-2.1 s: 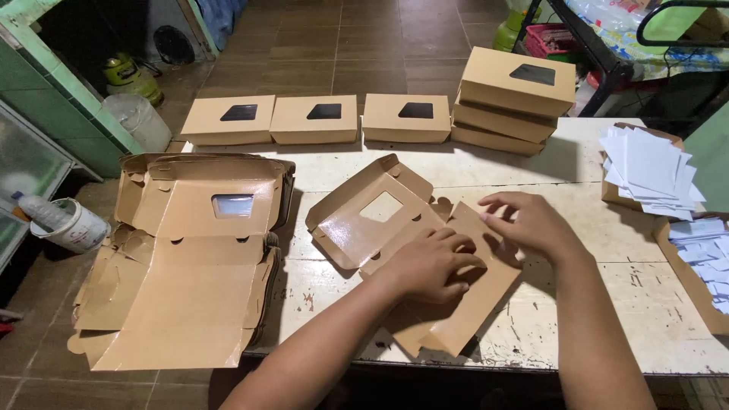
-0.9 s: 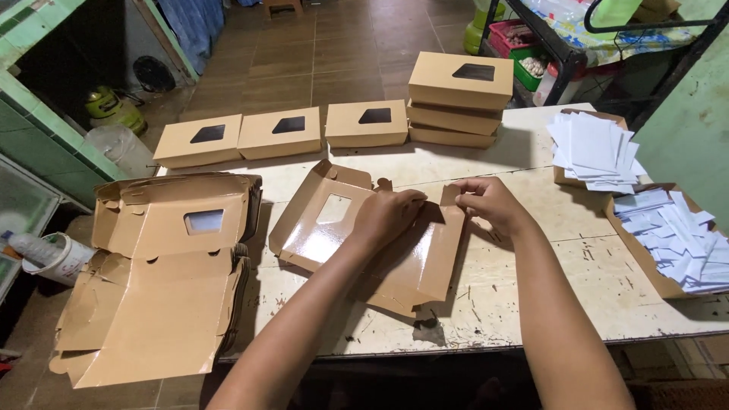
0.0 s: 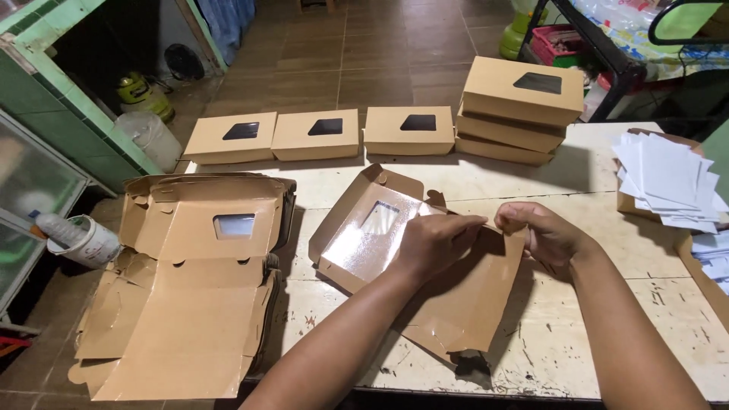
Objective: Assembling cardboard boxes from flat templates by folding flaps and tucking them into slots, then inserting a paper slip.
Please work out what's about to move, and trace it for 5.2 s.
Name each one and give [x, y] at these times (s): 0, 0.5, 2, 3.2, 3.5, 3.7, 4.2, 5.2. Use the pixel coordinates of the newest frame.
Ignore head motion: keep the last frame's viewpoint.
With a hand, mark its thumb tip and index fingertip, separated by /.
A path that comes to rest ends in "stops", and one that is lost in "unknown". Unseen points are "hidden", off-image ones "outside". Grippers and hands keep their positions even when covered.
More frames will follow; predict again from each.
left hand: [472, 225]/[480, 223] [476, 230]/[486, 228] [479, 229]/[487, 230] [482, 229]/[490, 233] [483, 229]/[490, 230] [482, 230]/[490, 226] [484, 232]/[493, 226] [473, 228]/[477, 193]
right hand: [503, 209]/[493, 223] [498, 228]/[503, 234] [492, 229]/[507, 234] [495, 227]/[507, 232] [491, 229]/[503, 234] [488, 229]/[499, 237] [480, 206]/[493, 228] [491, 216]/[488, 214]

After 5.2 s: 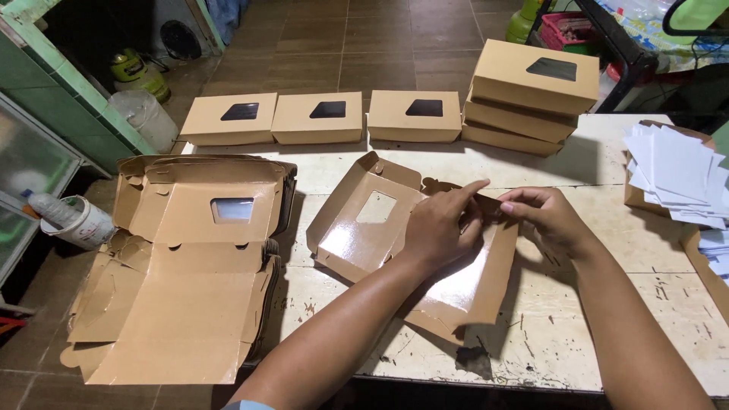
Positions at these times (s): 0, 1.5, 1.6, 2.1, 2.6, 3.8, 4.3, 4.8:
brown cardboard box with window lid: [410, 241] [440, 211] [442, 210] [437, 211] [429, 214] stops
left hand: [477, 220]/[484, 183] [486, 259]/[497, 252] [487, 251]/[497, 245] [490, 242]/[500, 239] [493, 254]/[496, 251] [486, 231]/[493, 234] stops
right hand: [496, 207]/[493, 205] [524, 258]/[525, 262] [533, 253]/[531, 256] [511, 248]/[526, 247] [502, 252]/[519, 248] [523, 227]/[521, 234] [512, 236]/[520, 229] [506, 243]/[509, 226]

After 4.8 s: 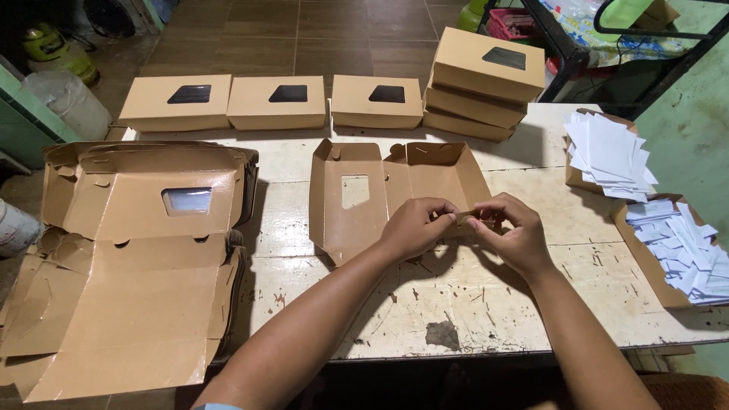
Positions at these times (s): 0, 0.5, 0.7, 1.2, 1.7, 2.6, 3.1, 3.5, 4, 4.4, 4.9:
brown cardboard box with window lid: [392, 194] [392, 195] [392, 195] [393, 195] [392, 199] [420, 141] [486, 162] [482, 163] [487, 219] [484, 216] [480, 215]
left hand: [450, 216]/[457, 216] [449, 217]/[458, 217] [451, 217]/[459, 217] [453, 222]/[462, 214] [461, 232]/[463, 219] [414, 205]/[408, 181] [429, 193]/[440, 163] [417, 180]/[428, 156] [440, 199]/[453, 163] [443, 195]/[450, 166] [436, 186]/[447, 157]
right hand: [468, 221]/[471, 205] [467, 226]/[472, 221] [466, 228]/[471, 224] [469, 224]/[482, 205] [460, 236]/[463, 227] [472, 225]/[481, 227] [451, 230]/[454, 231] [417, 204]/[424, 199] [425, 209]/[427, 196] [432, 212]/[436, 198] [454, 233]/[457, 220]

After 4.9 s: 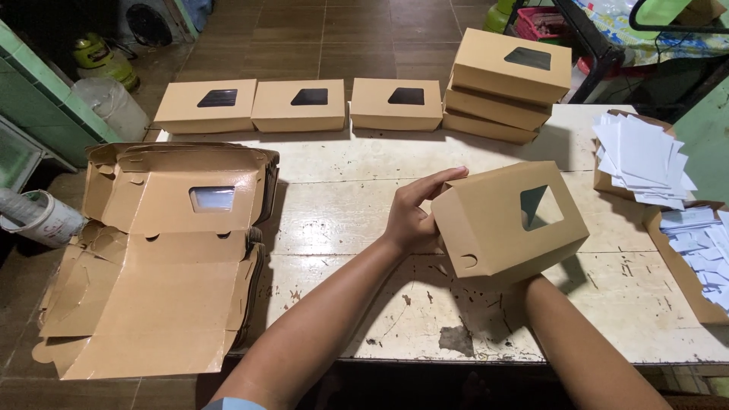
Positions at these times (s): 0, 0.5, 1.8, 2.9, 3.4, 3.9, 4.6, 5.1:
brown cardboard box with window lid: [501, 223] [507, 225] [511, 179] [436, 154] [443, 162] [423, 165] [419, 151] [422, 149]
left hand: [454, 194]/[465, 165] [452, 193]/[463, 165] [451, 194]/[464, 175] [377, 162]/[384, 161] [390, 151]/[359, 142] [472, 217]/[466, 193] [456, 204]/[439, 188] [464, 205]/[457, 196]
right hand: [474, 241]/[478, 227] [489, 245]/[492, 231] [452, 213]/[452, 208] [523, 165]/[501, 165] [510, 176]/[503, 164] [487, 184]/[482, 172] [478, 196]/[470, 178] [473, 198]/[473, 175]

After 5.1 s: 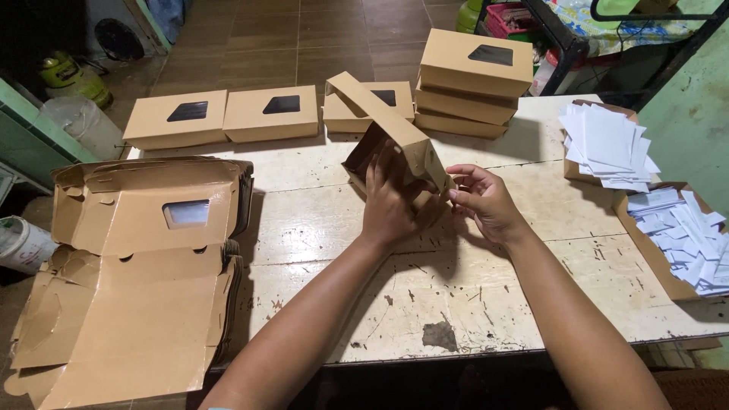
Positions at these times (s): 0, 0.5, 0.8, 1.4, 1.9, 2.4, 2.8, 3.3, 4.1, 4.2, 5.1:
brown cardboard box with window lid: [394, 148] [394, 148] [393, 147] [392, 169] [392, 173] [388, 178] [394, 172] [394, 172] [389, 169] [388, 168] [386, 179]
left hand: [437, 200]/[430, 192] [435, 198]/[428, 191] [432, 198]/[427, 191] [431, 194]/[422, 180] [434, 193]/[426, 187] [444, 199]/[432, 201] [443, 207]/[427, 215] [449, 214]/[428, 200] [427, 189]/[425, 187] [428, 189]/[427, 185] [438, 197]/[439, 196]
right hand: [448, 193]/[447, 170] [445, 195]/[450, 171] [444, 193]/[450, 171] [445, 189]/[455, 172] [443, 199]/[450, 174] [441, 211]/[443, 163] [452, 182]/[450, 170] [447, 179]/[447, 167] [460, 180]/[459, 179] [461, 179]/[459, 179] [449, 187]/[451, 185]

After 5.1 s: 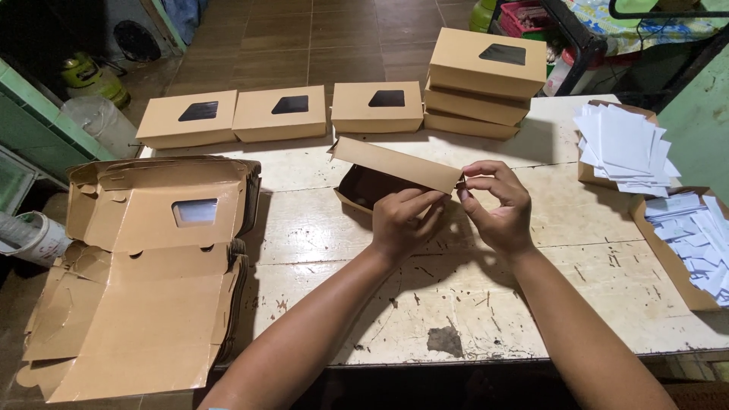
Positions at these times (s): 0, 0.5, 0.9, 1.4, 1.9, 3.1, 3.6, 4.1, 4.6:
brown cardboard box with window lid: [394, 180] [396, 180] [394, 178] [393, 180] [396, 190] [474, 189] [468, 192] [461, 193] [486, 211]
left hand: [446, 199]/[447, 197] [441, 200]/[443, 196] [442, 199]/[443, 194] [438, 201]/[442, 196] [445, 215]/[451, 211] [415, 187]/[414, 172] [409, 178]/[395, 159] [402, 180]/[402, 164] [444, 220]/[443, 202]
right hand: [458, 188]/[461, 187] [456, 192]/[461, 186] [451, 203]/[460, 187] [452, 202]/[453, 186] [452, 207]/[467, 183] [544, 169]/[546, 140] [540, 168]/[536, 148] [520, 198]/[513, 214] [456, 218]/[478, 236]

